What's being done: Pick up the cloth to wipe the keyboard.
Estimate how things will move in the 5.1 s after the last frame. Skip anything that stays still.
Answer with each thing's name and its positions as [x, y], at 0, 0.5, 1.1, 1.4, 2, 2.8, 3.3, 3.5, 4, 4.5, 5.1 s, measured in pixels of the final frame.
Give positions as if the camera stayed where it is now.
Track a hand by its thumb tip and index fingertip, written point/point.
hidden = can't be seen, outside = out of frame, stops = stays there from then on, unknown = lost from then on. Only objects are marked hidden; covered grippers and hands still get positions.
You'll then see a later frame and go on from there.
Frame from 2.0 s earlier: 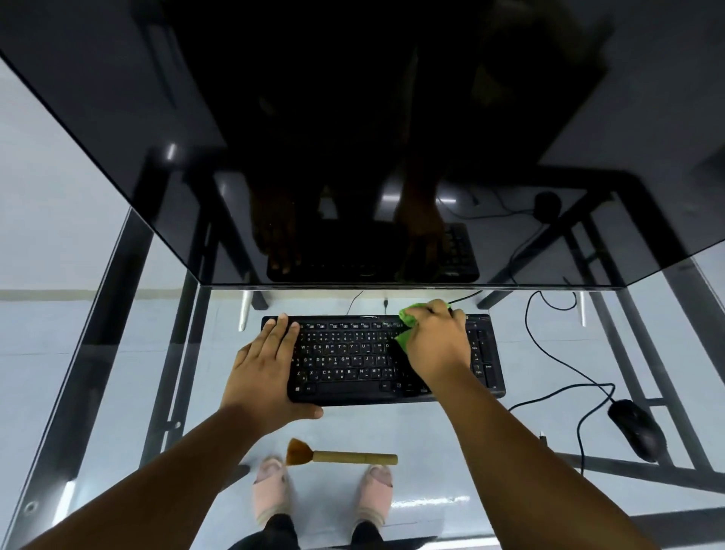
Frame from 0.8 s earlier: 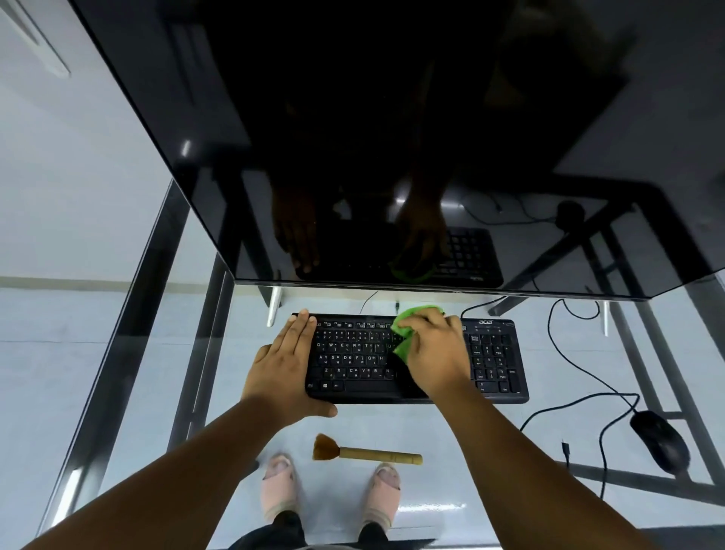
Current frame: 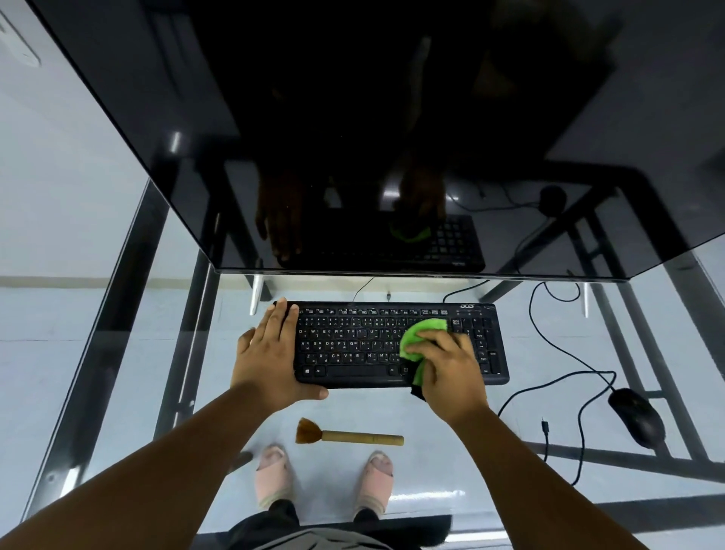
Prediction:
green cleaning cloth: [418, 342] [430, 355] [435, 358] [416, 330] [389, 337] [365, 343] [364, 309] [344, 306] [339, 302] [394, 301] [416, 303]
left hand: [330, 388]/[291, 301] [332, 387]/[289, 306] [325, 359]/[319, 332] [368, 341]/[351, 311] [361, 341]/[357, 311] [317, 331]/[319, 298] [304, 347]/[298, 307] [312, 357]/[294, 307] [319, 385]/[290, 304] [318, 387]/[295, 295] [371, 380]/[338, 294]
right hand: [435, 363]/[409, 349] [444, 369]/[418, 347] [453, 356]/[461, 365] [441, 333]/[434, 330] [413, 342]/[407, 309] [364, 366]/[356, 313] [359, 324]/[368, 286] [328, 342]/[329, 299] [340, 324]/[342, 289] [396, 315]/[399, 286] [420, 319]/[420, 289]

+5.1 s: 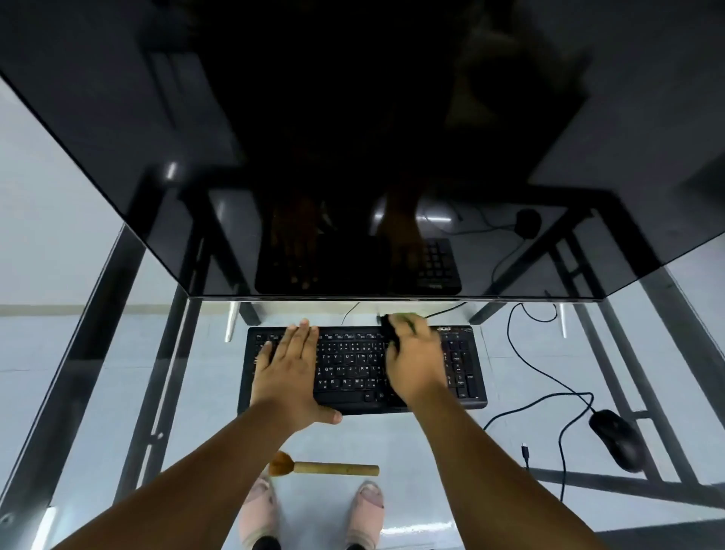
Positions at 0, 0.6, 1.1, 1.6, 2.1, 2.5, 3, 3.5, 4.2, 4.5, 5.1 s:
green cleaning cloth: [391, 327] [455, 326] [445, 324] [334, 325] [334, 334] [273, 330] [264, 400] [291, 395] [305, 400] [358, 400] [295, 395]
left hand: [345, 407]/[311, 319] [363, 411]/[336, 318] [342, 410]/[307, 319] [293, 414]/[250, 328] [259, 418]/[228, 336] [252, 416]/[222, 343] [226, 430]/[202, 356] [215, 410]/[217, 356] [218, 393]/[208, 361] [256, 393]/[231, 354] [265, 435]/[218, 363]
right hand: [395, 342]/[396, 312] [459, 340]/[461, 314] [446, 335]/[448, 314] [334, 337]/[338, 315] [334, 357]/[325, 328] [279, 343]/[272, 314] [287, 426]/[250, 415] [317, 420]/[275, 421] [334, 422]/[291, 425] [387, 425]/[346, 422] [326, 425]/[280, 411]

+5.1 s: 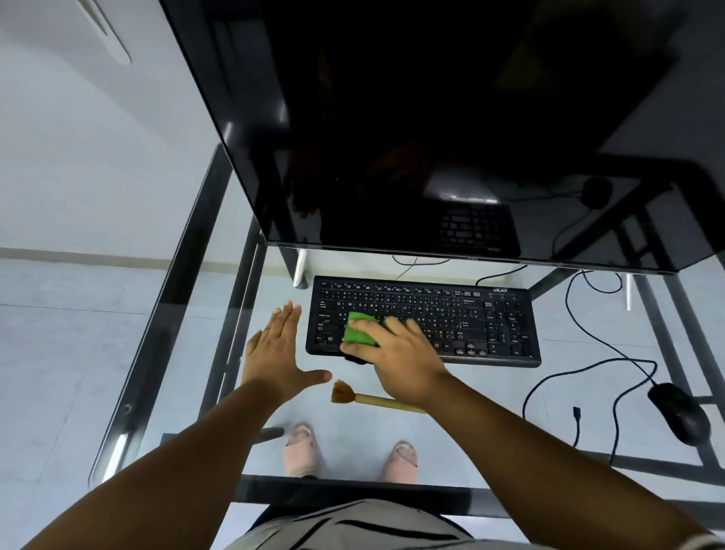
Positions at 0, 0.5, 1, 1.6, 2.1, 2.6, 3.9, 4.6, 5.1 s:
green cleaning cloth: [359, 335] [328, 353] [352, 369] [391, 369] [435, 368] [476, 378] [497, 300] [504, 312] [485, 317]
left hand: [331, 367]/[292, 301] [315, 376]/[279, 313] [307, 383]/[278, 316] [299, 359]/[277, 314] [352, 351]/[339, 302] [400, 358]/[377, 296] [411, 358]/[384, 286] [405, 353]/[384, 289] [411, 305]/[412, 294]
right hand: [386, 363]/[346, 347] [350, 374]/[319, 347] [376, 367]/[345, 367] [415, 365]/[386, 368] [452, 378]/[426, 363] [489, 397]/[469, 371] [501, 316]/[498, 288] [493, 338]/[516, 298] [499, 326]/[496, 306]

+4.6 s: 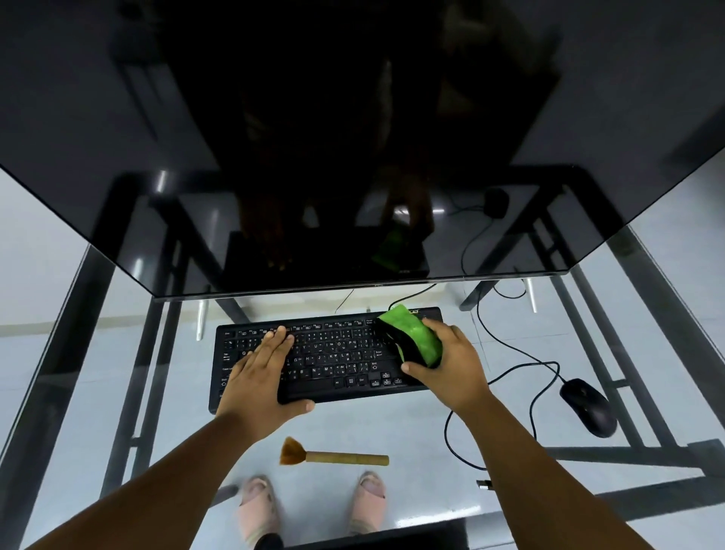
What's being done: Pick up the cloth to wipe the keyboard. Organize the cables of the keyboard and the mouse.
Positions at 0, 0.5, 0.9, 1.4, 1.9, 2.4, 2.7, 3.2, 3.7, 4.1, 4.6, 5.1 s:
green cleaning cloth: [411, 336] [388, 347] [360, 339] [312, 371] [308, 384] [267, 408] [246, 452] [267, 463] [265, 446] stops
black keyboard: [330, 358] [330, 358] [330, 358] [330, 358] [330, 358] [330, 358] [330, 358] [330, 358] [330, 358] [330, 359] [331, 355] [320, 327]
wooden-handled brush: [334, 457] [334, 457] [334, 457] [334, 457] [334, 457] [334, 457] [313, 459] [340, 462] [327, 463] stops
left hand: [316, 396]/[289, 331] [311, 346]/[313, 334] [336, 344]/[338, 334] [324, 346]/[328, 331] [293, 382]/[299, 359] [252, 388]/[266, 370] [238, 415]/[255, 400] [266, 469]/[268, 422] [249, 432]/[214, 397] [253, 414]/[215, 365] [253, 398]/[220, 353] [244, 364]/[229, 328]
right hand: [404, 365]/[423, 319] [403, 353]/[400, 332] [391, 334]/[376, 324] [370, 341]/[371, 319] [331, 381]/[332, 376] [308, 402]/[310, 400] [308, 464]/[314, 433] [333, 458]/[342, 454] [351, 409]/[364, 407] [394, 401]/[414, 339] [403, 395]/[420, 339] [388, 355]/[402, 309]

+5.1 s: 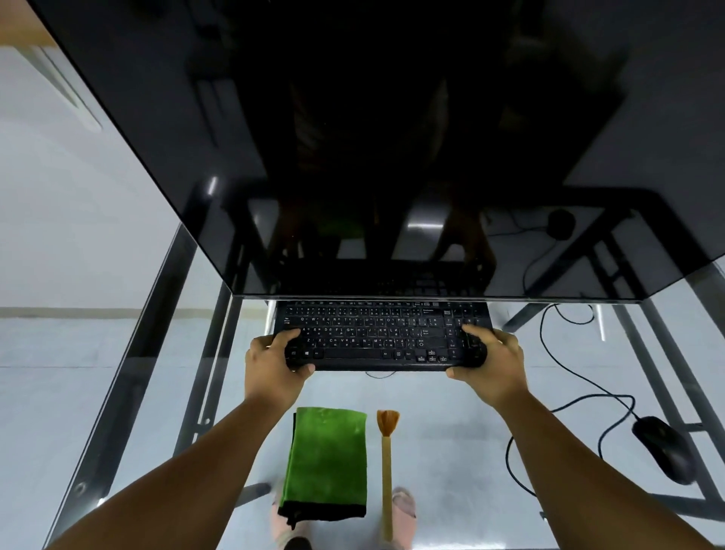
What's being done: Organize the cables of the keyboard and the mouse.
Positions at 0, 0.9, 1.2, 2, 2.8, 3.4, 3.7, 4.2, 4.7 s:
black wired mouse: [665, 449] [665, 449] [665, 449] [665, 443] [602, 329] [581, 315] [582, 316] [601, 328] [601, 328]
black USB cable: [603, 396] [603, 396] [603, 396] [603, 396] [603, 396] [603, 396] [603, 396] [581, 404] [553, 334]
left hand: [309, 365]/[296, 329] [323, 361]/[305, 321] [401, 357]/[380, 314] [502, 365]/[479, 325] [477, 338]/[452, 299] [475, 340]/[449, 302] [476, 341]/[450, 303] [480, 371]/[460, 334] [510, 377]/[505, 371]
right hand: [449, 371]/[464, 325] [454, 355]/[477, 323] [505, 345]/[524, 316] [648, 453]/[654, 415] [579, 333]/[598, 322] [551, 319]/[581, 312] [556, 318]/[583, 312] [577, 400]/[577, 391] [570, 331]/[555, 341]

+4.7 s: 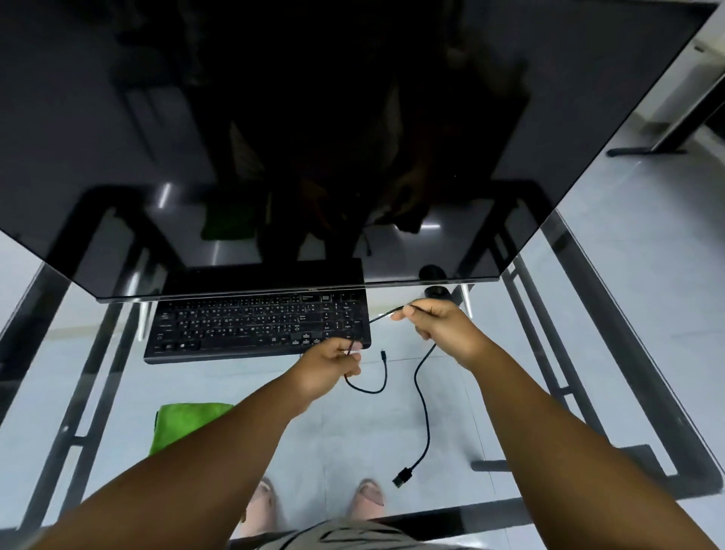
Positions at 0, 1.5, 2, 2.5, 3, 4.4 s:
black USB cable: [391, 312] [328, 316] [345, 343] [336, 304] [310, 334] [325, 334]
left hand: [361, 356]/[362, 351] [262, 284]/[284, 276] [213, 318]/[223, 304] [328, 354]/[355, 366] [230, 296]/[247, 285] [324, 316]/[353, 357]
right hand: [406, 307]/[394, 318] [350, 323]/[347, 335] [352, 348]/[356, 361] [350, 266]/[346, 271] [364, 335]/[363, 348] [363, 250]/[356, 269]

